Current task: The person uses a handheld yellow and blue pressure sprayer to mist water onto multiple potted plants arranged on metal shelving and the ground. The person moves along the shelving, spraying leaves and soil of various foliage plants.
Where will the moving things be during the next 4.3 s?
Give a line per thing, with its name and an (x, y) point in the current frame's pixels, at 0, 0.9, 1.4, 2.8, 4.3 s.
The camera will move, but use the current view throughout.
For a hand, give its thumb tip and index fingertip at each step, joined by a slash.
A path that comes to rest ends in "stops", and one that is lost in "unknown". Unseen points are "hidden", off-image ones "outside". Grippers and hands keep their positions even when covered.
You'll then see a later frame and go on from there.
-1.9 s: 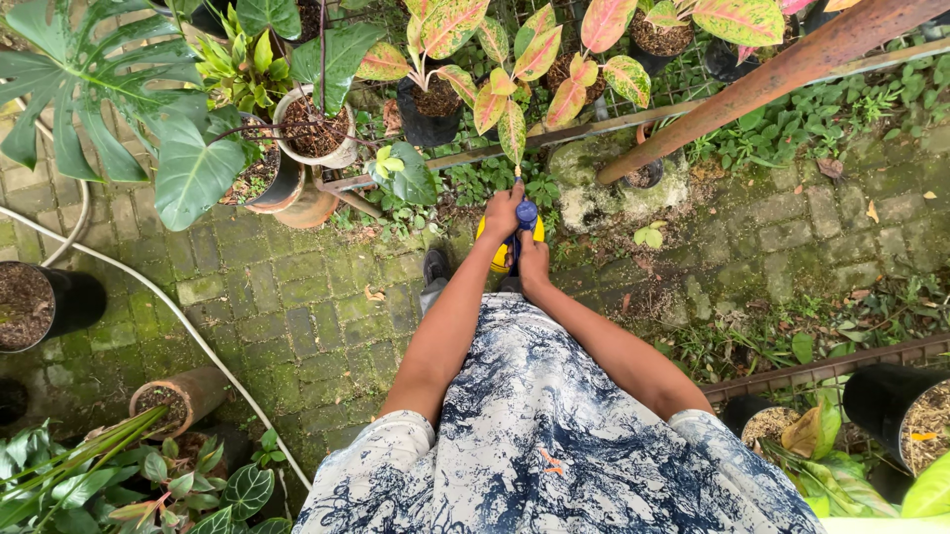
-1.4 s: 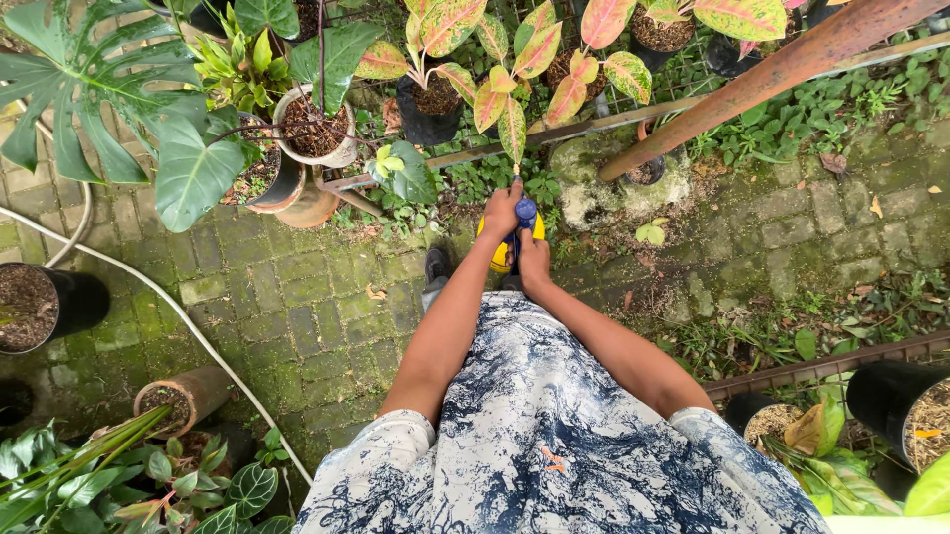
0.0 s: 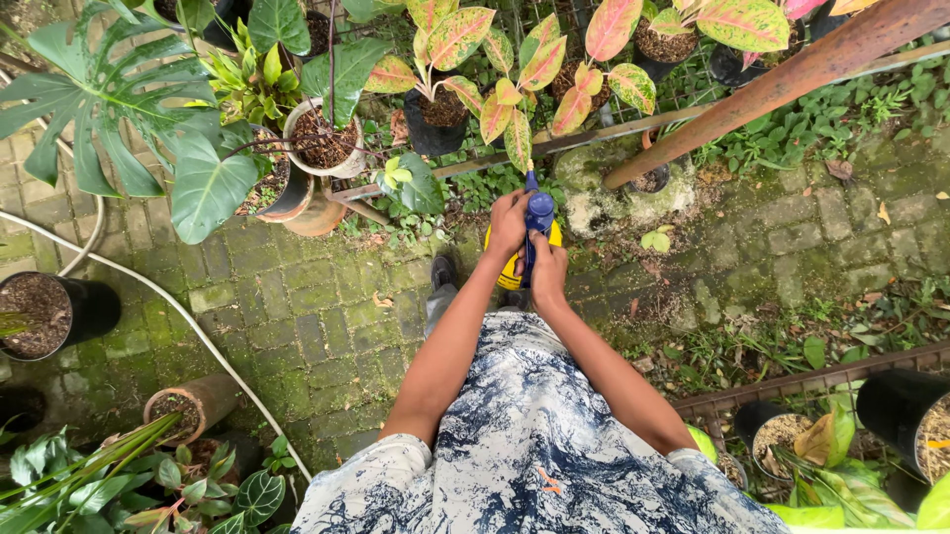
yellow and blue pressure sprayer: (530, 237) (528, 233) (529, 231) (530, 231) (541, 219)
left hand: (528, 200)/(532, 195) (526, 192)/(528, 184) (524, 181)/(527, 186) (522, 183)/(527, 186) (539, 169)/(539, 166)
right hand: (536, 232)/(523, 253) (534, 223)/(522, 249) (535, 222)/(523, 248) (537, 220)/(524, 244) (551, 212)/(538, 236)

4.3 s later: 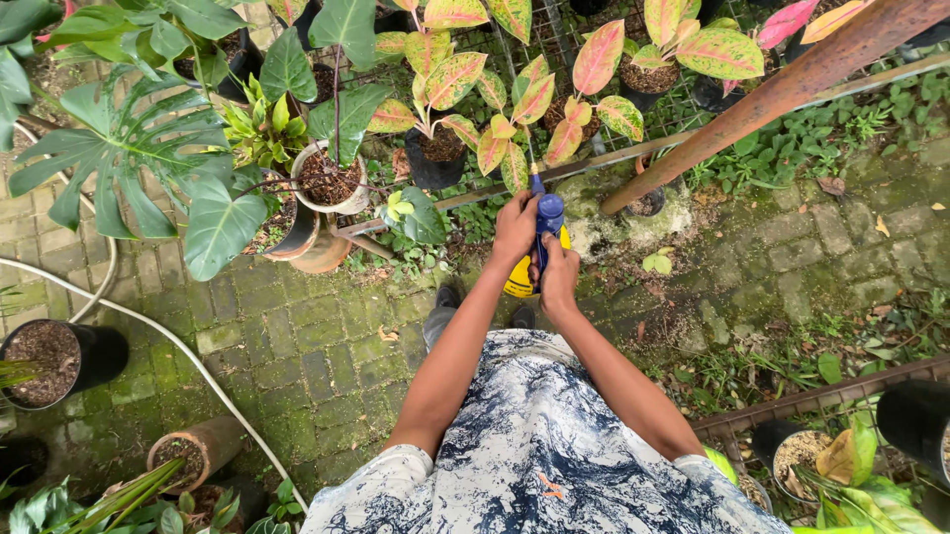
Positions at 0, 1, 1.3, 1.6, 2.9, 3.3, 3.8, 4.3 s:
yellow and blue pressure sprayer: (540, 242) (511, 261) (518, 254) (553, 251) (380, 291) (340, 329) (368, 314) (364, 314)
left hand: (535, 195)/(536, 192) (569, 199)/(554, 217) (585, 185)/(567, 211) (615, 189)/(599, 211) (398, 226)/(399, 250) (359, 279)/(362, 293) (370, 266)/(389, 277) (373, 268)/(383, 272)
right hand: (549, 234)/(537, 258) (554, 252)/(535, 276) (545, 254)/(528, 279) (578, 254)/(557, 274) (426, 283)/(416, 303) (390, 316)/(376, 336) (364, 306)/(354, 325) (356, 304)/(345, 325)

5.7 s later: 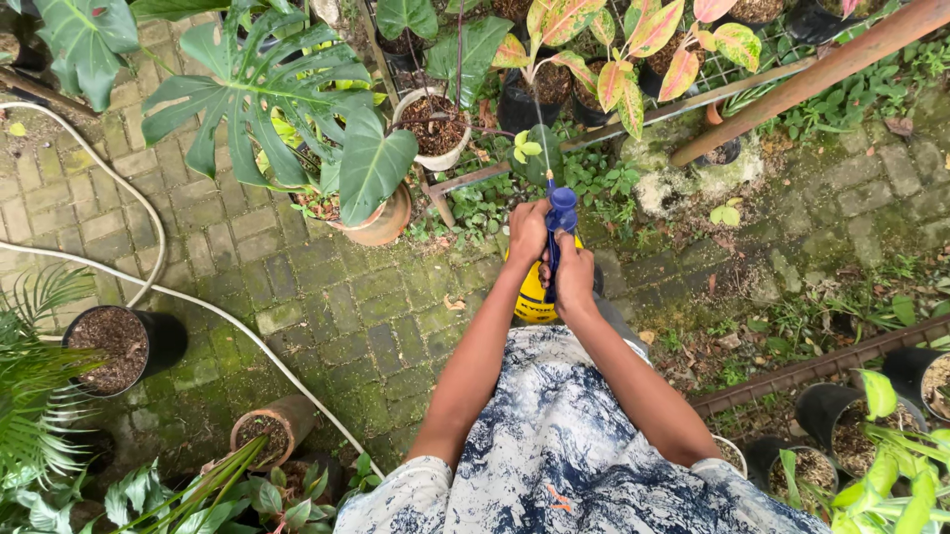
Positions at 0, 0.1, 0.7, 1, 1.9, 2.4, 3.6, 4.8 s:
yellow and blue pressure sprayer: (549, 255) (550, 253) (543, 264) (510, 268) (498, 287) (499, 293) (491, 294) (470, 290)
left hand: (545, 199)/(547, 212) (544, 201)/(545, 213) (540, 211)/(542, 220) (490, 215)/(496, 222) (471, 236)/(484, 249) (473, 240)/(486, 251) (469, 244)/(476, 248) (450, 248)/(460, 248)
right hand: (562, 229)/(550, 255) (561, 229)/(549, 256) (553, 243)/(540, 267) (506, 240)/(505, 266) (486, 257)/(489, 283) (486, 261)/(489, 288) (480, 269)/(479, 293) (465, 279)/(461, 302)

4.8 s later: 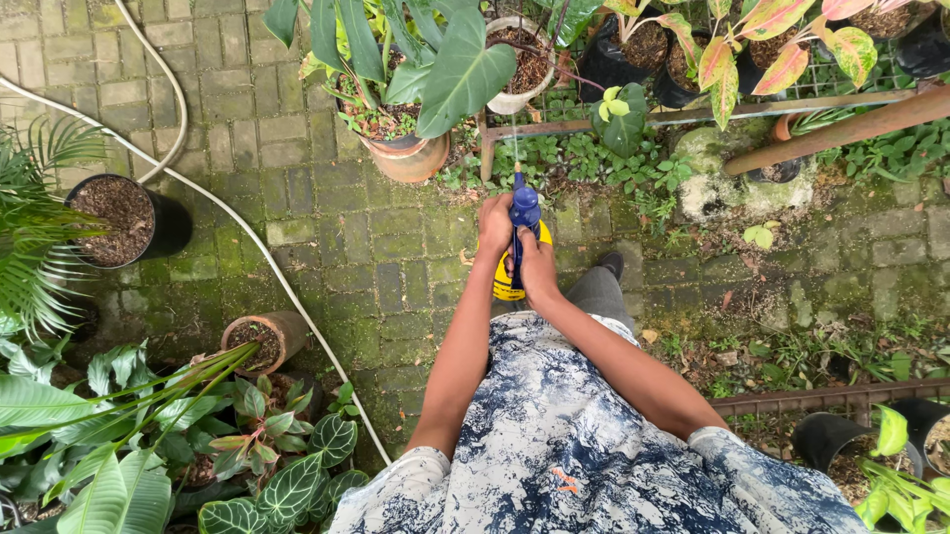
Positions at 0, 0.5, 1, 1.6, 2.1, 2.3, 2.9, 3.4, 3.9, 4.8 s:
yellow and blue pressure sprayer: (520, 243) (520, 239) (520, 238) (523, 235) (527, 236) (525, 236) (522, 236) (509, 242) (431, 222) (121, 59)
left hand: (507, 197)/(514, 200) (509, 191)/(514, 200) (506, 190)/(514, 198) (508, 185)/(512, 194) (512, 186)/(516, 195) (509, 186)/(512, 197) (510, 186)/(511, 199) (497, 196)/(502, 204) (394, 171)/(397, 165) outside
right hand: (523, 228)/(513, 252) (524, 224)/(514, 248) (523, 222)/(513, 247) (526, 220)/(516, 245) (530, 221)/(521, 246) (527, 222)/(518, 245) (526, 222)/(517, 246) (511, 231)/(499, 254) (431, 214)/(431, 240) (182, 60)/(177, 86)

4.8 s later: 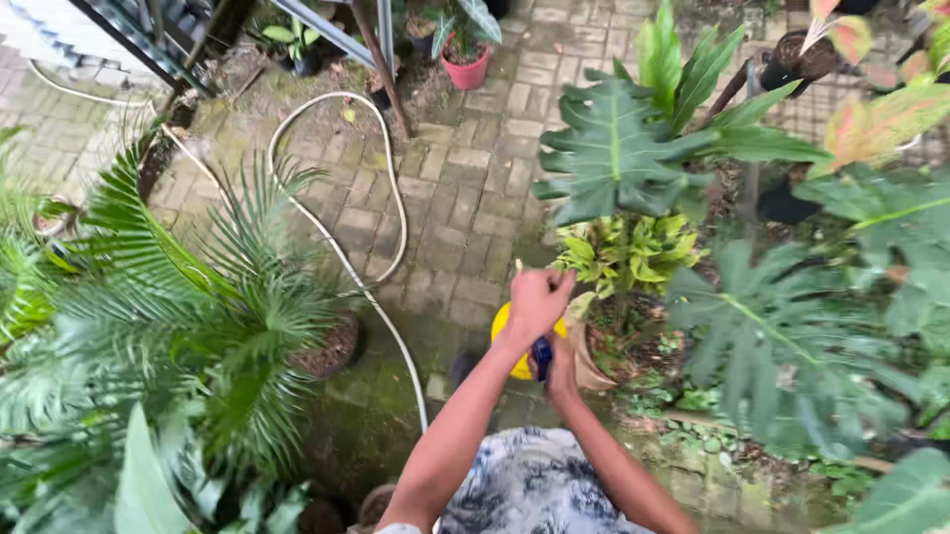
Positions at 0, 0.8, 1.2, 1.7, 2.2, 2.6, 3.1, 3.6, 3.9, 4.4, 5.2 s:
yellow and blue pressure sprayer: (530, 338) (445, 79) (504, 2) outside outside outside outside outside outside outside outside
left hand: (575, 276)/(559, 295) outside/(484, 15) outside outside outside outside/(683, 1) outside outside outside outside outside
right hand: (555, 332)/(537, 348) (474, 108)/(459, 120) (526, 31)/(508, 41) outside outside outside outside outside outside outside outside

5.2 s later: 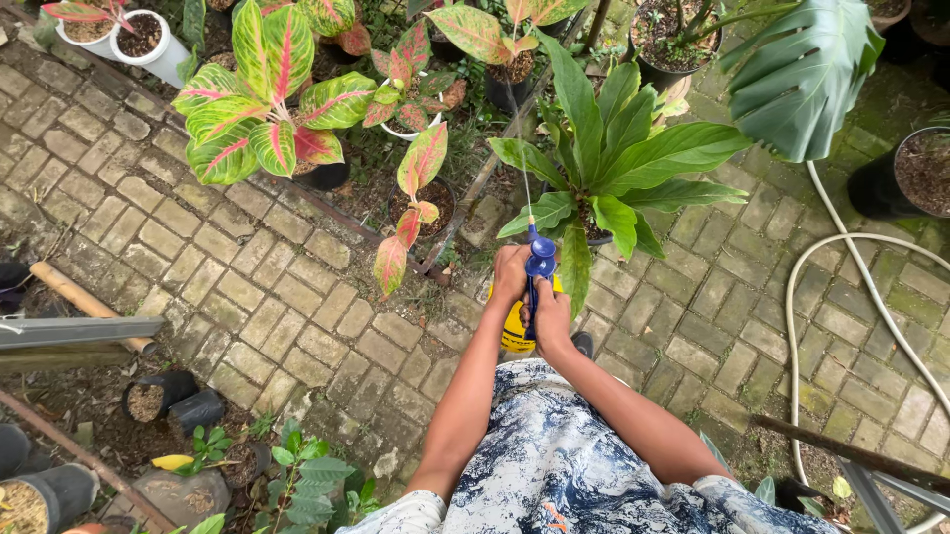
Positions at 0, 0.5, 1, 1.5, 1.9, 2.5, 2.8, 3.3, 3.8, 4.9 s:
yellow and blue pressure sprayer: (530, 294) (540, 289) (544, 290) (547, 297) (546, 302) (548, 300) (553, 298) (554, 297) (549, 299) (559, 300)
left hand: (530, 245)/(533, 258) (538, 240)/(543, 249) (540, 242)/(545, 251) (543, 251)/(545, 264) (540, 258)/(544, 268) (543, 254)/(547, 265) (551, 251)/(552, 261) (551, 249)/(554, 260) (540, 249)/(545, 262) (552, 249)/(557, 265)
right hand: (540, 277)/(530, 300) (552, 270)/(541, 295) (554, 270)/(546, 295) (556, 283)/(546, 304) (554, 289)/(546, 309) (557, 287)/(549, 308) (564, 282)/(553, 305) (566, 281)/(556, 304) (557, 279)/(550, 302) (568, 281)/(559, 301)

